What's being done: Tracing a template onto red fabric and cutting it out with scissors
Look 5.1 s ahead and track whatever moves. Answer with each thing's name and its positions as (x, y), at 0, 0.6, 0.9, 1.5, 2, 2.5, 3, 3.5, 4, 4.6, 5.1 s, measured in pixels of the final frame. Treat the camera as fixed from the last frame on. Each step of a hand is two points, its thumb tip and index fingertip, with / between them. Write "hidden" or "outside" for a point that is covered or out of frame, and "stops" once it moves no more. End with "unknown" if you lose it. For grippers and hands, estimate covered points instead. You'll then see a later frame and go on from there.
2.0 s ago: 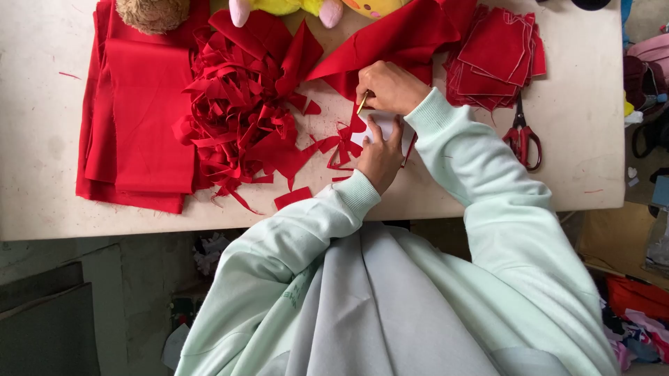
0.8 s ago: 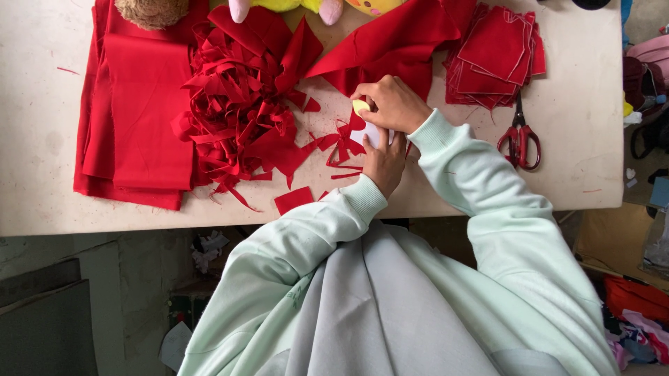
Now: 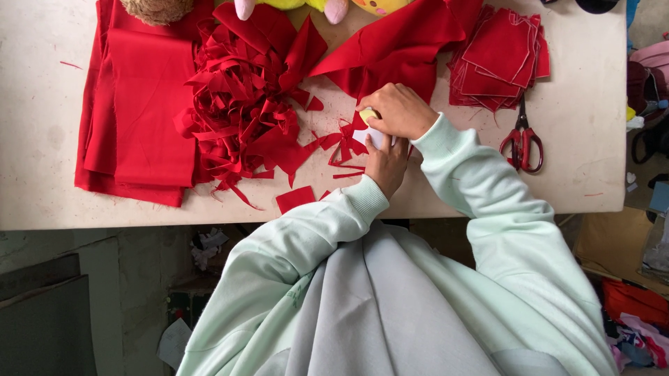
yellow tailor's chalk: (368, 115) (368, 117) (368, 120) (365, 124) (355, 123) (357, 125) (353, 135) (353, 136) (399, 92) (428, 107) (423, 107)
white paper template: (376, 136) (377, 135) (376, 136) (376, 138) (373, 140) (371, 135) (375, 141) (378, 142) (386, 126) (389, 127) (395, 126)
left hand: (396, 157)/(401, 138) (394, 156)/(399, 136) (394, 156)/(401, 137) (395, 157)/(401, 137) (393, 160)/(397, 145) (395, 155)/(401, 136) (394, 159)/(399, 140) (394, 159)/(398, 143) (401, 150)/(404, 119) (377, 144)/(396, 126) (397, 159)/(407, 126)
right hand: (370, 117)/(365, 111) (373, 106)/(374, 115) (371, 109)/(372, 118) (374, 121)/(376, 123) (359, 127)/(364, 127) (361, 123)/(362, 125) (360, 130)/(359, 136) (361, 130)/(357, 136) (399, 98)/(396, 81) (425, 112)/(425, 95) (421, 108)/(416, 99)

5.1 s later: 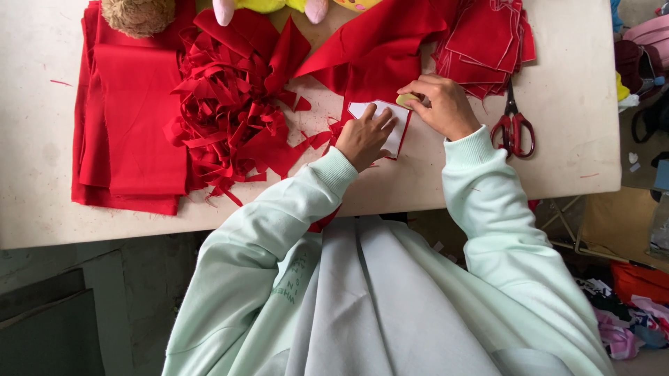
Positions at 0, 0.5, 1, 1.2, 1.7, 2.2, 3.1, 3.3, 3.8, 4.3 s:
yellow tailor's chalk: (408, 100) (412, 105) (416, 113) (415, 112) (407, 139) (404, 159) (399, 154) (398, 155) (386, 151) (366, 146)
left hand: (388, 154)/(394, 121) (388, 150)/(392, 122) (388, 149)/(393, 123) (389, 151)/(393, 123) (388, 151)/(393, 123) (388, 152)/(393, 122) (369, 134)/(383, 124) stops
right hand: (406, 101)/(400, 93) (412, 109)/(407, 102) (421, 104)/(423, 101) (416, 105)/(420, 102) (407, 128)/(410, 127) (399, 152)/(404, 152) (402, 154)/(402, 152) (400, 156)/(400, 153) (386, 155)/(386, 151) (368, 150)/(366, 145)

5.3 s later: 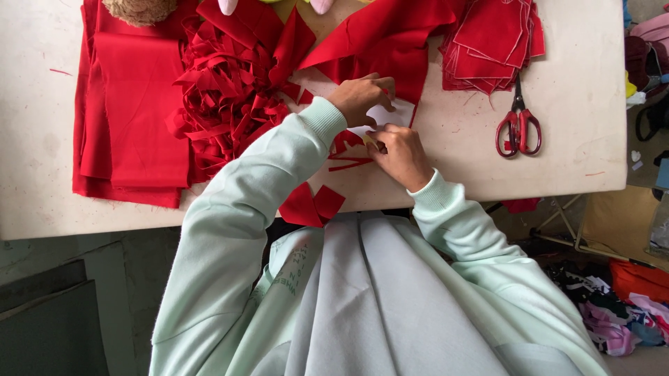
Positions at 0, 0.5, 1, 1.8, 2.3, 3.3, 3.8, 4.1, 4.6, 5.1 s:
yellow tailor's chalk: (370, 142) (359, 130) (353, 125) (438, 111) stops
white paper template: (388, 116) (391, 114) (390, 116) (380, 121) (343, 109) (311, 94) stops
red-handled scissors: (518, 118) (518, 118) (518, 118) (518, 118) (517, 115) (516, 129) (527, 123) (527, 124) (478, 130) (462, 131)
large red fabric piece: (383, 47) (383, 47) (383, 47) (383, 47) (383, 47) (383, 47) (386, 55) (390, 53) (392, 59) (391, 59)
left hand: (373, 125)/(390, 113) (372, 120)/(393, 109) (368, 102)/(389, 88) (371, 90)/(383, 80) (362, 154)/(371, 116) (327, 112)/(319, 104) (362, 114)/(358, 68) (373, 110)/(376, 72) (360, 115)/(364, 104) (401, 164)/(404, 125)
right hand: (365, 144)/(368, 140) (356, 136)/(358, 130) (359, 127)/(356, 133) (449, 120)/(459, 108) (502, 128)/(519, 117) (511, 153)/(529, 138) (528, 139)/(550, 129) (503, 138)/(538, 124) (470, 133)/(463, 140) (455, 142)/(458, 150)

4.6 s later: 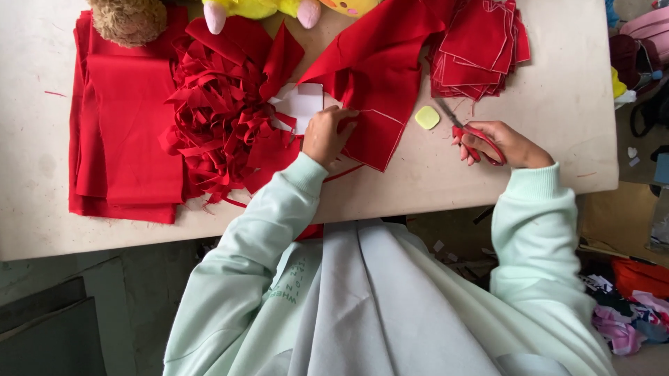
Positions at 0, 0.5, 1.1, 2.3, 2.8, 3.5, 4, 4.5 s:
red-handled scissors: (468, 135) (453, 136) (462, 144) (455, 129) (450, 130) (445, 127) (440, 126) (435, 126)
left hand: (352, 123)/(355, 112) (394, 171)/(395, 132) (383, 154)/(401, 133) (386, 155)/(406, 136) stops
right hand: (461, 137)/(455, 144) (447, 147)/(451, 154) (456, 155)/(459, 161) (446, 131)/(458, 147) (445, 137)/(456, 147) (434, 130)/(451, 143) (435, 136)/(448, 144) (430, 127)/(447, 143)

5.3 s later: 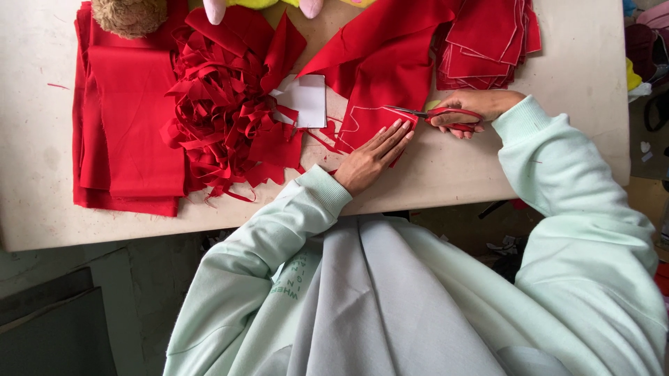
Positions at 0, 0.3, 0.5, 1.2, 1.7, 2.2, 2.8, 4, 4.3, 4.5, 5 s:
red-handled scissors: (435, 116) (432, 115) (432, 116) (426, 112) (425, 111) (418, 110) (416, 110) (408, 108) (403, 107) stops
right hand: (430, 122)/(446, 133) (425, 115)/(444, 133) (424, 115)/(444, 134) (421, 115)/(437, 129) (418, 113)/(439, 125) (415, 115)/(431, 126) (406, 112)/(430, 124) (398, 114)/(425, 120) (396, 118)/(419, 119) stops

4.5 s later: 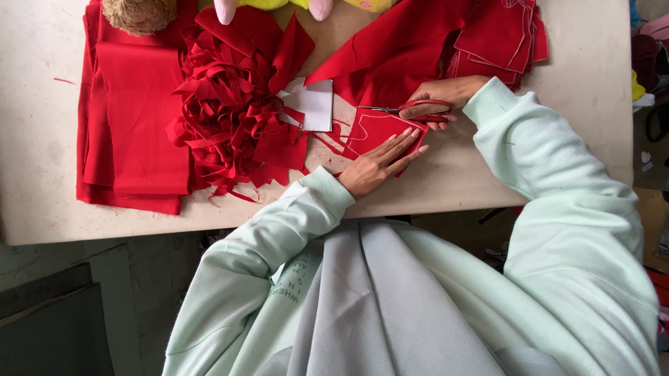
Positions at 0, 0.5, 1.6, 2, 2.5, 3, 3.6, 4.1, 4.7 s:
red-handled scissors: (406, 111) (408, 112) (416, 116) (415, 117) (412, 115) (409, 113) (402, 113) (396, 113) (389, 101)
left hand: (403, 161)/(425, 148) (404, 163)/(424, 150) (403, 164)/(425, 151) (403, 164)/(426, 153) (404, 164)/(427, 153) (404, 164)/(427, 154) (405, 166)/(426, 154) (406, 165)/(427, 156) (393, 156)/(383, 134)
right hand: (398, 116)/(424, 122) (401, 121)/(425, 122) (412, 125)/(431, 128) (413, 132)/(431, 132) (411, 129)/(428, 129) (407, 123)/(426, 127) (397, 122)/(418, 124) (392, 124)/(411, 125) (382, 124)/(394, 105)

